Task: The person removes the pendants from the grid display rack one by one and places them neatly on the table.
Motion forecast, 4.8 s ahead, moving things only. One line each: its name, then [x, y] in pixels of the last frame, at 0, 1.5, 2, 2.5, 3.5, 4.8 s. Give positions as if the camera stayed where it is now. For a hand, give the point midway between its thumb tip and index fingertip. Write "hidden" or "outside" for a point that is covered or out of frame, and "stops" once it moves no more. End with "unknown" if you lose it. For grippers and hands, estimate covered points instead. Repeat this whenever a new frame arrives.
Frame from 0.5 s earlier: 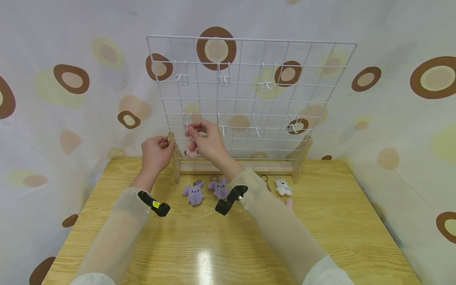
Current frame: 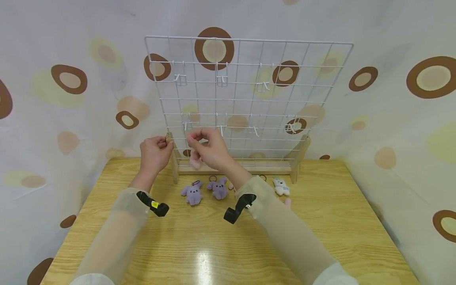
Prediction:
pink plush bunny keychain: [195, 158] [237, 188] [251, 194] [258, 208] [269, 223] [257, 217]
right hand: [195, 141] [239, 172] [254, 180] [266, 196] [271, 198] [254, 194]

